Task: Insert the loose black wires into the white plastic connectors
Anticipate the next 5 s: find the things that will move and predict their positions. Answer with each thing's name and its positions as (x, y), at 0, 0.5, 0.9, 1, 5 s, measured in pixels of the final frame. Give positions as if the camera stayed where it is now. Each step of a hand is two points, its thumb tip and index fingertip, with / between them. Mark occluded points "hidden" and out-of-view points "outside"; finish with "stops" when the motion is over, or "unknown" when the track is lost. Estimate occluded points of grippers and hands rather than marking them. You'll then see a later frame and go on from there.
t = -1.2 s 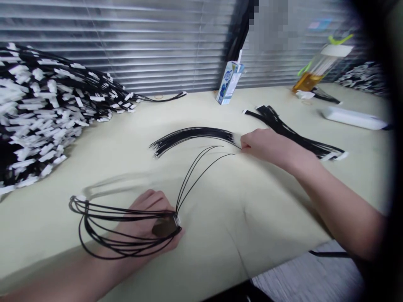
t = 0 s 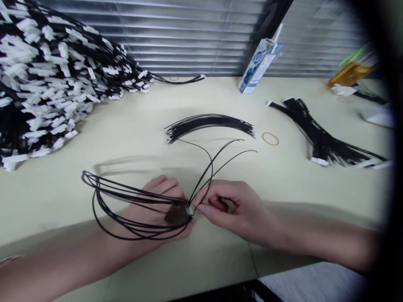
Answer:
right hand: (201, 206)/(218, 216) (199, 205)/(198, 208) (198, 209)/(206, 211) (198, 209)/(206, 211) (301, 87)/(294, 94)

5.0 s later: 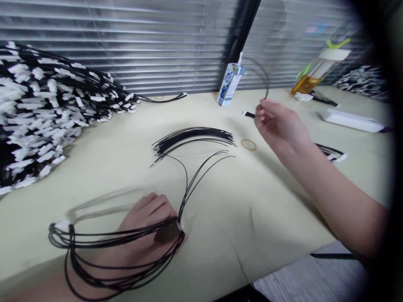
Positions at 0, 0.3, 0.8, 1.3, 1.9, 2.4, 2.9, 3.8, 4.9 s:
pair of black wires: (264, 73) (260, 138) (225, 187) (220, 194) (224, 217) (220, 181) (220, 198) (227, 221) (220, 197)
right hand: (260, 104)/(256, 109) (236, 138)/(236, 138) (189, 218)/(186, 220) (187, 222)/(184, 223) (192, 227)/(182, 229) (192, 207)/(191, 210) (185, 223)/(183, 226) (192, 226)/(186, 235) (187, 227)/(182, 228)

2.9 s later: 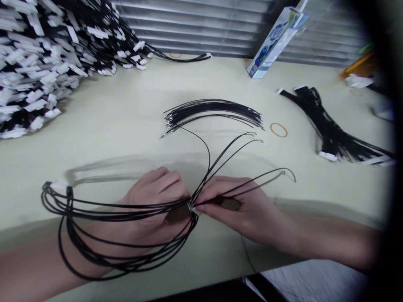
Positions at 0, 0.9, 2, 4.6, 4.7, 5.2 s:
pair of black wires: (249, 185) (254, 212) (249, 184) (232, 188) (214, 201) (237, 170)
single black wire: hidden hidden hidden (330, 111) (267, 187) (232, 168)
left hand: (186, 203)/(185, 205) (184, 201)/(182, 206) (187, 203)/(182, 206) (194, 203)/(184, 197) (188, 204)/(179, 206) (187, 205)/(182, 206)
right hand: (199, 206)/(196, 208) (206, 209)/(199, 218) (202, 210)/(194, 210) (301, 152)/(283, 156) (234, 231)/(236, 225) (198, 207)/(198, 210)

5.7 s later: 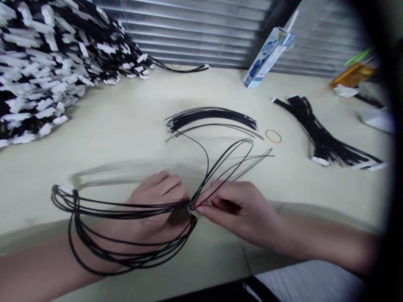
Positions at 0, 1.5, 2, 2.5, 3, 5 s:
black wire harness with white connectors: (127, 226) hidden hidden (128, 223) (127, 226) (126, 235)
single black wire: hidden hidden hidden (211, 104) (240, 163) hidden
right hand: (199, 209)/(198, 209) (257, 133)/(256, 135) (272, 121)/(260, 120) (264, 121)/(259, 124) (238, 200)/(237, 210) unknown

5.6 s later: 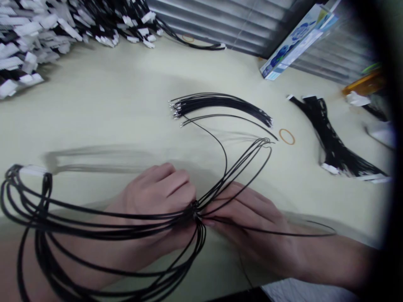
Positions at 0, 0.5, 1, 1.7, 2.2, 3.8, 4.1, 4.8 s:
black wire harness with white connectors: (112, 242) (113, 242) (112, 242) (112, 229) (123, 189) hidden hidden (135, 213)
single black wire: (224, 151) (224, 151) (224, 151) (218, 142) hidden hidden hidden hidden
single black wire: (277, 234) (284, 240) hidden hidden hidden hidden hidden hidden
pair of black wires: (231, 117) (231, 117) (231, 117) (231, 117) (231, 117) (231, 117) (231, 117) (222, 113)
left hand: (195, 206)/(185, 221) (191, 208)/(185, 217) (191, 206)/(184, 215) (195, 212)/(182, 212) (190, 215)/(205, 195) unknown

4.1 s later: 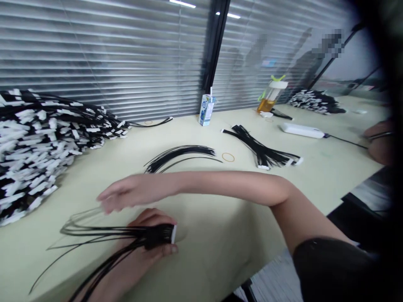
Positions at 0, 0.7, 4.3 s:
black wire harness with white connectors: hidden (130, 258) (133, 268)
pair of black wires: (190, 158) (186, 158) (232, 212)

